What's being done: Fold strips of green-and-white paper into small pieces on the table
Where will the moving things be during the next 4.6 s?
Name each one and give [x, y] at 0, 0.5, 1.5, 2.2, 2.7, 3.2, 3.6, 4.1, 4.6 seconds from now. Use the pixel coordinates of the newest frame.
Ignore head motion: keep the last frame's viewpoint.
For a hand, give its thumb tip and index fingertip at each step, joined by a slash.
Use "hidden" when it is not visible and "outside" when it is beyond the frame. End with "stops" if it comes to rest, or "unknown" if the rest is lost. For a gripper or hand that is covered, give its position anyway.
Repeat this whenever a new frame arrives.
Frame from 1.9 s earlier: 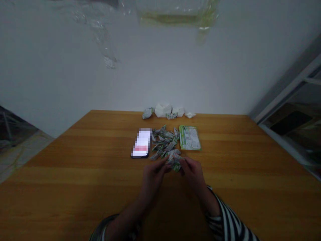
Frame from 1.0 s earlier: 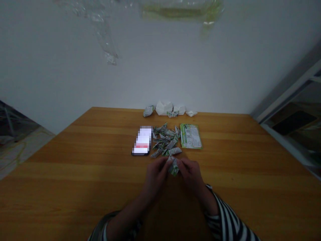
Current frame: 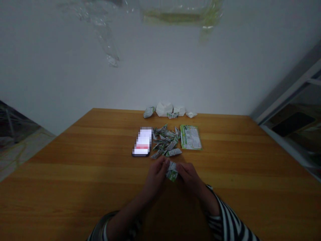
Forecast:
small folded green-and-white paper: [172, 171] [176, 169] [171, 165] [173, 161] [174, 162] [174, 169] [176, 170] [171, 165] [170, 165]
left hand: [171, 161]/[169, 169] [173, 163]/[172, 156] [168, 158]/[172, 154] [167, 166]/[170, 164] [171, 161]/[166, 160] [174, 167]/[179, 162] [177, 169]/[182, 167] [172, 172]/[178, 167] [169, 161]/[171, 157]
right hand: [176, 164]/[179, 177] [174, 165]/[176, 173] [178, 165]/[173, 164] [178, 165]/[178, 164] [177, 162]/[180, 158] [176, 163]/[177, 159] [177, 162]/[175, 156] [172, 170]/[168, 157] [175, 165]/[170, 164]

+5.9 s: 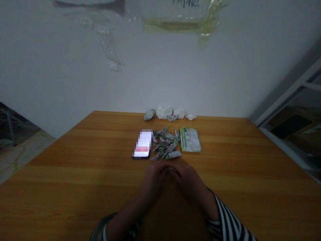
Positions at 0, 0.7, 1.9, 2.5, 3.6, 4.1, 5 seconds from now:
left hand: [170, 169]/[175, 168] [169, 164]/[169, 171] [171, 166]/[169, 172] [169, 165]/[169, 170] [171, 167]/[172, 172] [169, 167]/[171, 172] [162, 162]/[165, 165]
right hand: [171, 172]/[166, 167] [174, 168]/[173, 175] [173, 169]/[173, 175] [173, 168]/[170, 168] [174, 168]/[173, 170] [174, 169]/[172, 169] [173, 172]/[172, 161]

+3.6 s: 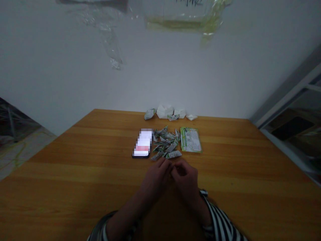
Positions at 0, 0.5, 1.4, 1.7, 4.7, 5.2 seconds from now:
left hand: [170, 167]/[171, 171] [169, 167]/[171, 172] [162, 161]/[165, 164] [160, 158]/[162, 162] [164, 159]/[165, 153] [151, 149]/[149, 144]
right hand: [174, 168]/[173, 169] [174, 169]/[172, 169] [172, 171]/[172, 161] [175, 169]/[177, 172] [191, 152]/[188, 147] [189, 150]/[185, 146]

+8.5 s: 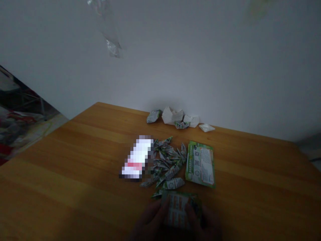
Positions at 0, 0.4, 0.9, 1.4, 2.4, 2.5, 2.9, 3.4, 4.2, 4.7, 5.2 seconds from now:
green-and-white printed paper sheet: [179, 210] [179, 211] [179, 211] [177, 205] [177, 199] [178, 198] [179, 197] [175, 217] [172, 205] [174, 205] [176, 203]
right hand: [188, 205]/[185, 209] [188, 203]/[185, 210] [188, 201]/[187, 196] [185, 206]/[180, 194] [192, 201]/[187, 190] [193, 201]/[188, 189] [191, 196]/[196, 180] [191, 202]/[186, 184] [186, 202]/[183, 211] [184, 201]/[185, 213] [184, 201]/[183, 190]

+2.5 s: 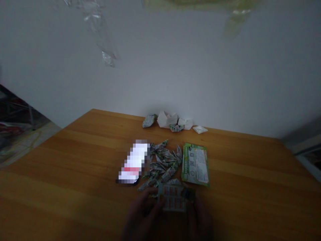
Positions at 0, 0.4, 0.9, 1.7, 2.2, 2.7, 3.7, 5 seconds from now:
green-and-white printed paper sheet: [175, 198] [175, 197] [172, 216] [169, 206] [171, 205] [173, 203] [171, 207] [172, 210]
left hand: [167, 201]/[163, 194] [171, 206]/[167, 199] [167, 201]/[169, 201] [165, 206]/[168, 201] [167, 204]/[169, 204] [165, 213]/[166, 206] [169, 209]/[169, 208] [168, 215]/[171, 206]
right hand: [189, 200]/[184, 189] [187, 195]/[192, 180] [187, 201]/[182, 184] [182, 202]/[180, 211] [180, 200]/[182, 213] [181, 200]/[180, 191] [179, 202]/[171, 201] [179, 204]/[171, 209]

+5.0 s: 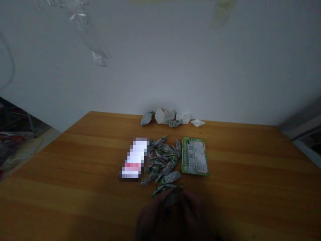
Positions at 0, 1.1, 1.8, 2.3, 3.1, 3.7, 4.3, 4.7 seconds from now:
green-and-white printed paper sheet: [173, 199] [170, 207] [174, 211] [168, 202] [169, 206] [172, 208] [171, 208] [174, 195]
left hand: [169, 204]/[171, 195] [168, 195]/[170, 188] [172, 199]/[175, 195] unknown
right hand: [179, 193]/[172, 198] [179, 197]/[174, 200] [179, 197]/[173, 198] [168, 213]/[165, 200] [169, 215]/[166, 200] [167, 228]/[168, 204] [176, 203]/[176, 207] [179, 197]/[177, 199]

